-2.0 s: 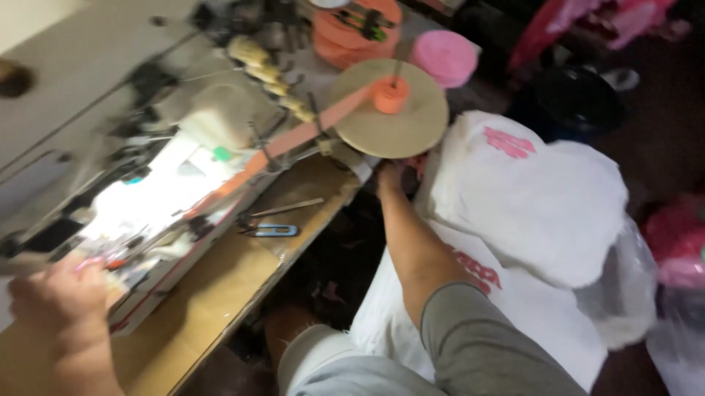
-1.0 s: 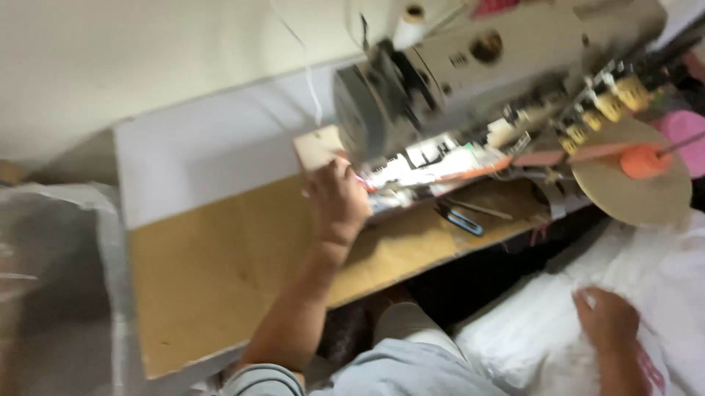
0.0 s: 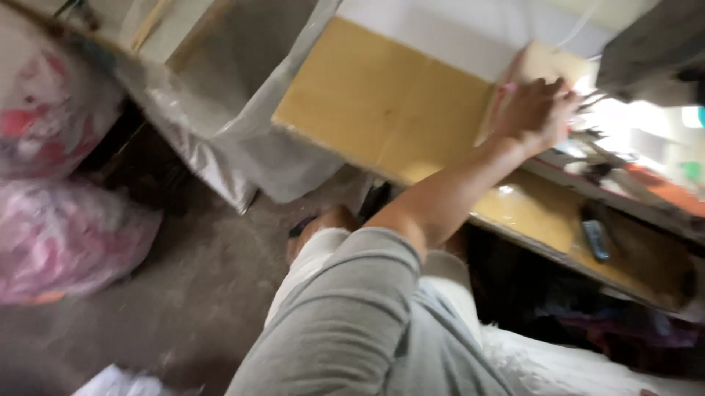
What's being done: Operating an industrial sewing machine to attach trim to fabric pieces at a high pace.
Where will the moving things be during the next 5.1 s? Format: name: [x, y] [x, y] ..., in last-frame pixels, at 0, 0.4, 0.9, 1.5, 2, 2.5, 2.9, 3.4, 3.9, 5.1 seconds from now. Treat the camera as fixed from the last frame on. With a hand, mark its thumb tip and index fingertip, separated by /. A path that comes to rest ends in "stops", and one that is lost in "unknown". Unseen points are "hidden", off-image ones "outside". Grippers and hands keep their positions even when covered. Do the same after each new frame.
left hand: [564, 120]/[568, 108] [551, 113]/[558, 102] [550, 116]/[562, 102] [547, 118]/[558, 104] [544, 117]/[558, 106] [552, 100]/[558, 90] [553, 87]/[549, 82] [553, 86]/[552, 80] [553, 86]/[554, 79] [548, 86]/[556, 73]
right hand: [635, 373]/[634, 384] outside outside outside outside [672, 356]/[669, 354] [696, 228]/outside outside [654, 192]/[667, 186] [592, 242]/[598, 235]

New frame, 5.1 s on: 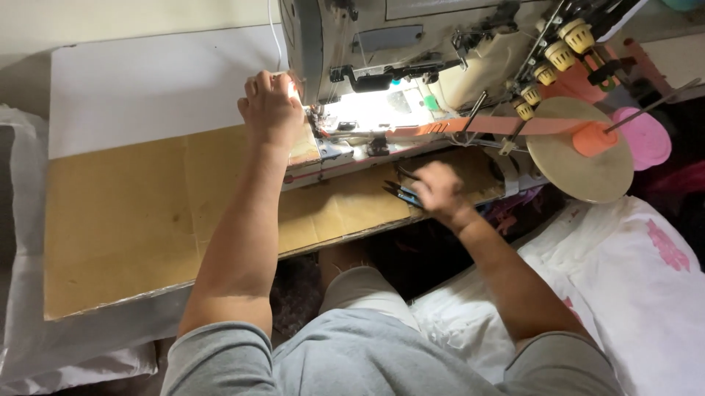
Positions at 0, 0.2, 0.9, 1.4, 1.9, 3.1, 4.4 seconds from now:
blue thread snips: [404, 195] [404, 195] [327, 142] [348, 155] [413, 194] stops
metal tweezers: [408, 173] [415, 173] hidden hidden [438, 173] [436, 167] [436, 167]
stack of white printed fabric pieces: [479, 319] [479, 319] [479, 319] [479, 319] [479, 319] [554, 349] [133, 219]
left hand: [287, 100]/[286, 86] [288, 101]/[287, 87] [289, 104]/[286, 87] [289, 105]/[289, 90] [276, 100]/[266, 83] [512, 359]/[502, 326] [113, 188]/[131, 182]
right hand: [415, 188]/[416, 179] [425, 181]/[426, 172] [358, 163]/[337, 141] [371, 171]/[359, 157] [469, 201]/[466, 182] [583, 317]/[584, 308] [257, 214]/[252, 181]

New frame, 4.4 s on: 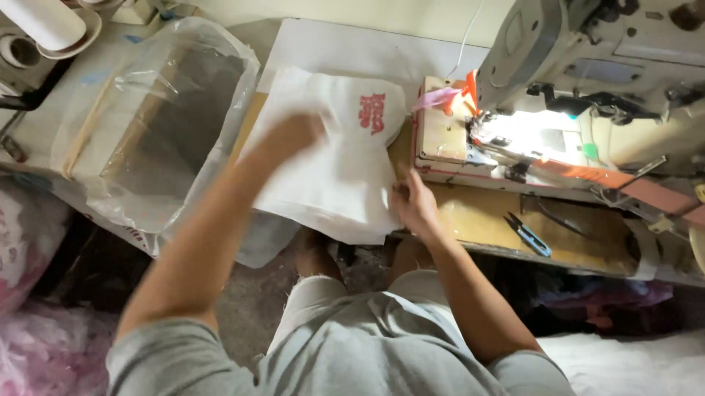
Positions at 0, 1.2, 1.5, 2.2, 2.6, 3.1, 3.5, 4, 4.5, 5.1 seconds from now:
stack of white printed fabric pieces: [325, 154] [310, 144] [303, 138] stops
white fabric piece with red print: hidden hidden [317, 144] [314, 140] [337, 136] [396, 223] [375, 207] [378, 199] [400, 188] [436, 177]
left hand: [309, 129]/[319, 130] [295, 182]/[296, 170] [301, 172]/[301, 168] [304, 193]/[295, 156] [286, 188]/[289, 185] [420, 152]/[439, 139] [466, 172]/[472, 150] [474, 162]/[476, 138] [471, 167]/[481, 155] [415, 194]/[431, 171]
right hand: [392, 191]/[400, 163] [353, 157]/[345, 164] [353, 191]/[350, 165] [326, 168]/[327, 165] [426, 191]/[422, 184] [474, 147]/[474, 140] [453, 176]/[459, 183] [456, 178]/[452, 176] [442, 201]/[440, 193] [553, 249]/[547, 231]

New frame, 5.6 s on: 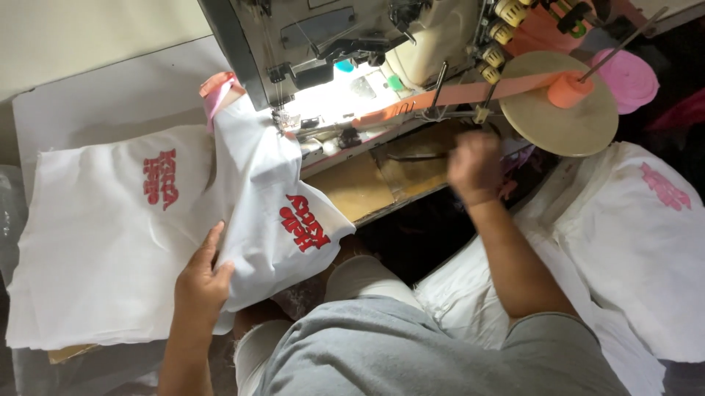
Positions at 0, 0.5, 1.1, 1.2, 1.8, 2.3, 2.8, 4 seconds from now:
white fabric piece with red print: [270, 204] [274, 212] [249, 223] [252, 217] [255, 226] [270, 207] [225, 188] [220, 180]
left hand: [227, 264]/[219, 224] [240, 289]/[248, 280] [216, 314]/[216, 295] [223, 313]/[220, 294] [209, 311]/[212, 293] [216, 256]/[229, 241] [287, 176]/[283, 155] [294, 174]/[288, 147]
right hand: [459, 154]/[463, 152] [426, 153]/[429, 149] [306, 186]/[299, 181] [307, 183]/[297, 175] [301, 216]/[301, 216] [321, 165]/[317, 171] [291, 174]/[288, 173] [289, 188]/[290, 194]

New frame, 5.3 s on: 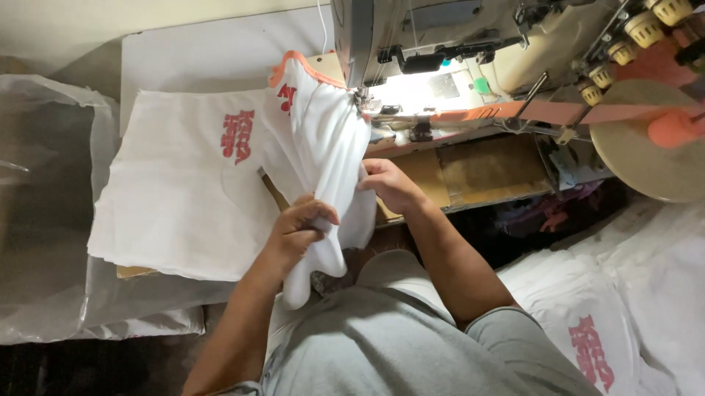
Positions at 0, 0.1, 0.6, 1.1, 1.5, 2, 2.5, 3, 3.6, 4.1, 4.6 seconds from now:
white fabric piece with red print: [322, 165] [318, 165] [335, 148] [294, 120] [281, 105] [290, 82] stops
white fabric piece with red print: hidden hidden hidden hidden hidden [181, 189] [181, 192] [295, 248] [294, 204] [298, 198] [313, 194]
left hand: [323, 239]/[337, 221] [312, 236]/[327, 218] [311, 190]/[330, 183] [351, 151]/[354, 129] [344, 106]/[330, 83] [247, 245]/[245, 237] [188, 250]/[185, 225] [283, 168]/[297, 145] [360, 152]/[350, 122] [362, 147]/[370, 130] [363, 146]/[371, 131]
right hand: [356, 184]/[351, 175] [364, 190]/[358, 178] [385, 165]/[383, 169] [356, 159]/[353, 158] [370, 156]/[361, 162] [349, 182]/[346, 185] [240, 222]/[234, 213] [362, 134]/[358, 141] [364, 152]/[361, 163] [361, 152]/[358, 157] [358, 187]/[362, 194]

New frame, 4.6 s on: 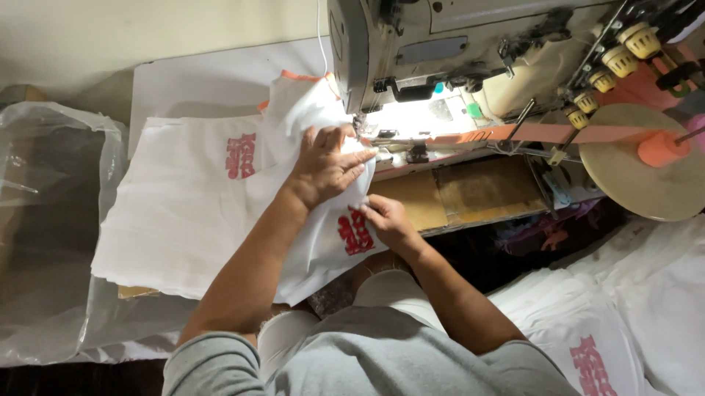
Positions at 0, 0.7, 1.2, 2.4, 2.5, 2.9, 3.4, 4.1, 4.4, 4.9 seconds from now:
white fabric piece with red print: [314, 215] [334, 208] [311, 178] [324, 174] [326, 178] [329, 182] [309, 182] [323, 188] [336, 170] [332, 160]
left hand: [363, 168]/[370, 154] [293, 187]/[313, 179] [352, 168]/[359, 156] [319, 163]/[308, 139] [307, 199]/[285, 161] [320, 205]/[293, 172] [345, 188]/[358, 161] [359, 171]/[369, 157] [343, 213]/[356, 191] [296, 166]/[311, 157]
right hand: [358, 208]/[362, 214] [379, 179]/[375, 178] [365, 182]/[364, 179] [344, 195]/[341, 188] [353, 199]/[348, 193] [369, 192]/[362, 188] [350, 194]/[349, 191] [359, 193]/[353, 194] [371, 181]/[372, 182] [373, 173]/[373, 171]

